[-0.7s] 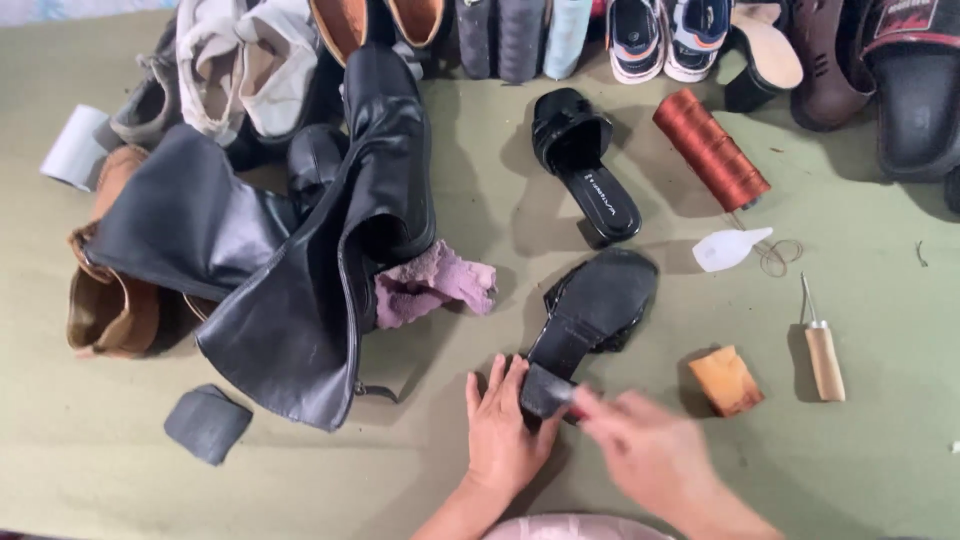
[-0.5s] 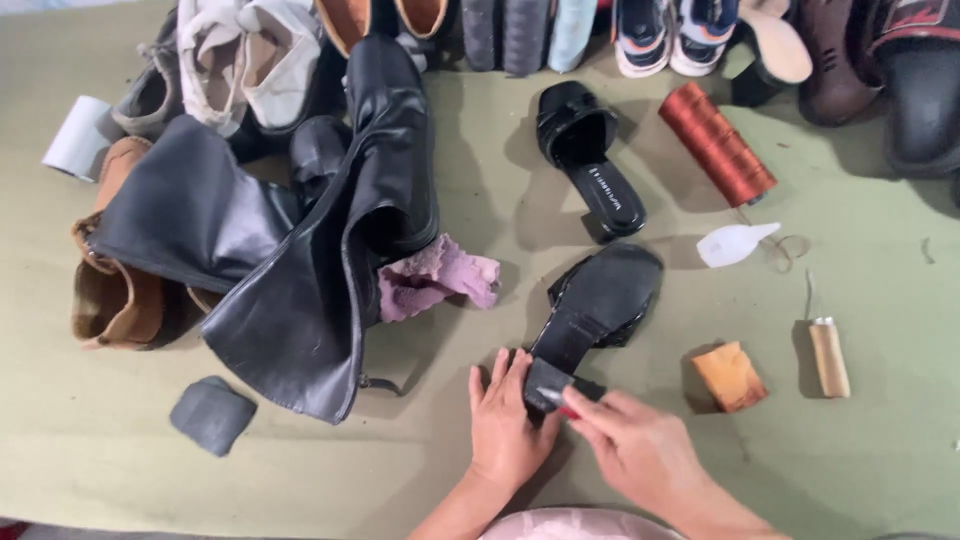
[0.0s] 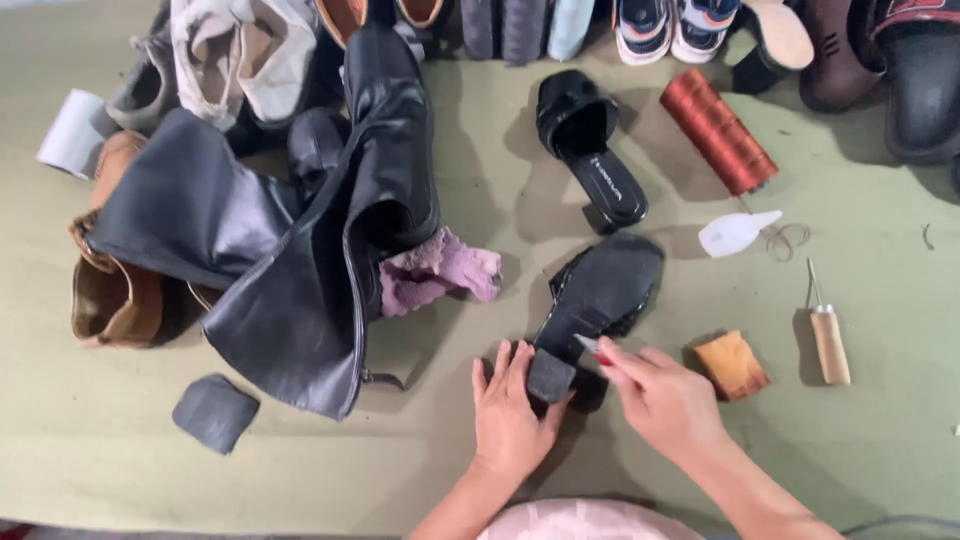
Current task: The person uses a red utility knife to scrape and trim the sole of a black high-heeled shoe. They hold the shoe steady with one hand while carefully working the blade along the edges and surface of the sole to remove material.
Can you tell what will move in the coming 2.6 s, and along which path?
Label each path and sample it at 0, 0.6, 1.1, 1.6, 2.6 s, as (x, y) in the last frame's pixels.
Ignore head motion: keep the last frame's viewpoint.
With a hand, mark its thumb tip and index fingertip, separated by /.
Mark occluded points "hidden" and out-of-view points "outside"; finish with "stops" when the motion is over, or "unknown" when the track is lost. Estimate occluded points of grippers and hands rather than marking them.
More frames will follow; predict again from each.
red utility knife: (598, 353) (578, 376) (577, 363) (582, 365) (634, 361)
left hand: (568, 393)/(528, 350) (561, 390)/(528, 346) (567, 389)/(528, 345) (566, 386)/(528, 343) (570, 392)/(571, 376)
right hand: (616, 372)/(606, 341) (594, 390)/(584, 362) (592, 380)/(581, 349) (596, 384)/(584, 351) (648, 381)/(633, 352)

